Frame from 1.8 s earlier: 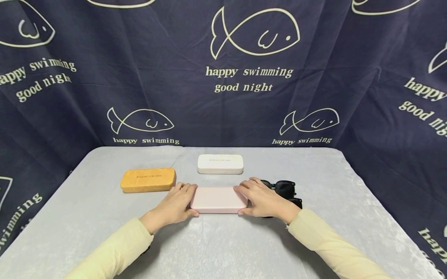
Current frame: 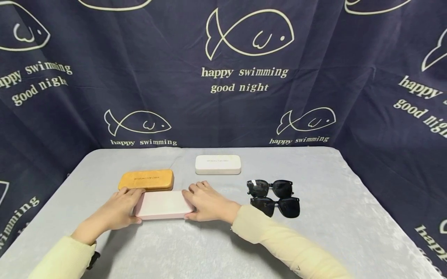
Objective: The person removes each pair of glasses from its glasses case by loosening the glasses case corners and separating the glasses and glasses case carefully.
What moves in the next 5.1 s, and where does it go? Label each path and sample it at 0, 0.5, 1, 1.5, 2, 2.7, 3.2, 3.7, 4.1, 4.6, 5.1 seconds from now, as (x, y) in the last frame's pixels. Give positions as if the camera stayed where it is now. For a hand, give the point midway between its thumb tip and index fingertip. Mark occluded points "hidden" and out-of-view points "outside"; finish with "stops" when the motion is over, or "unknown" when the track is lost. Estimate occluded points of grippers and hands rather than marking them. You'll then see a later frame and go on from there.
pink glasses case: (164, 205) (147, 206) (138, 206) stops
left hand: (147, 207) (130, 211) (120, 211) (119, 214) (123, 211) (154, 197) (174, 187) (187, 181) (195, 173) (200, 167) (201, 168)
right hand: (188, 207) (171, 209) (163, 211) (162, 212) (166, 211) (189, 194) (210, 184) (226, 173) (234, 166) stops

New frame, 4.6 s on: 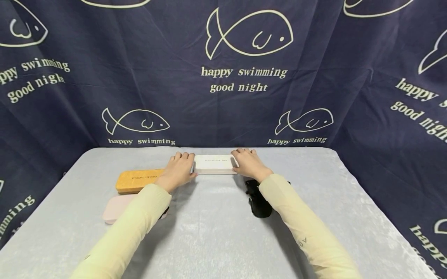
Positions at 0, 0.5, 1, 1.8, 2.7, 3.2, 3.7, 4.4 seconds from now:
white glasses case: (216, 164) (215, 164) (216, 164) (216, 163) (215, 175) (214, 182) (214, 190) (212, 193)
left hand: (199, 167) (200, 168) (202, 166) (202, 165) (202, 178) (200, 185) (197, 195) (197, 195)
right hand: (236, 162) (235, 164) (234, 165) (234, 166) (235, 175) (234, 183) (233, 192) (233, 195)

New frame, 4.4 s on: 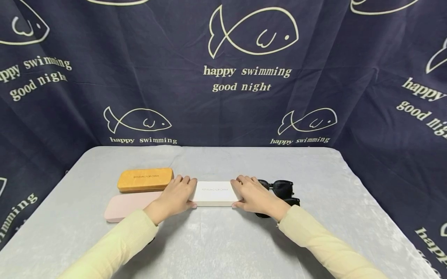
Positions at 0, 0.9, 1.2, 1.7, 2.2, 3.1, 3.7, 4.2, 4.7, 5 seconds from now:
right hand: (235, 195) (236, 196) (236, 196) (236, 193) (236, 188) (236, 178) (235, 174) (235, 170) (234, 174) (232, 179)

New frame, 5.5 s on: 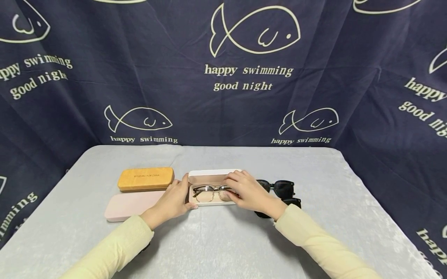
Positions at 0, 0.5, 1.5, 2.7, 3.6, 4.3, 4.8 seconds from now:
clear-lens eyeglasses: (216, 192) (216, 192) (215, 193) (215, 193) (216, 192) (217, 196) (219, 205)
right hand: (228, 190) (225, 194) (220, 193) (221, 192) (222, 191) (225, 195) (227, 203)

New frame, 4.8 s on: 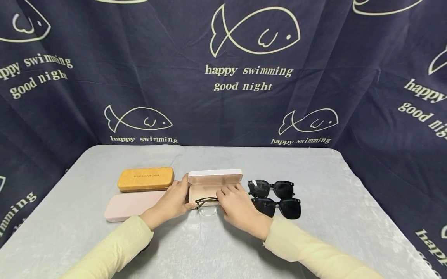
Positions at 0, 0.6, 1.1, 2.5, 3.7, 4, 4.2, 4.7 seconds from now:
clear-lens eyeglasses: (219, 205) (221, 216) stops
right hand: (227, 203) (228, 212) (227, 216) (233, 182) (235, 169) (234, 170) stops

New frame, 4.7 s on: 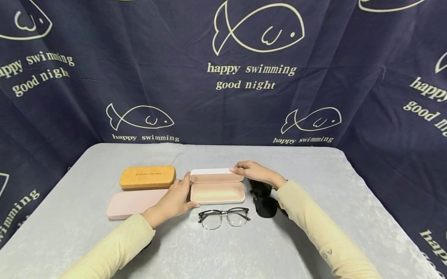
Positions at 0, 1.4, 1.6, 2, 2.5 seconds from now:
right hand: (235, 172) (234, 182) (234, 184) (234, 190) (234, 195)

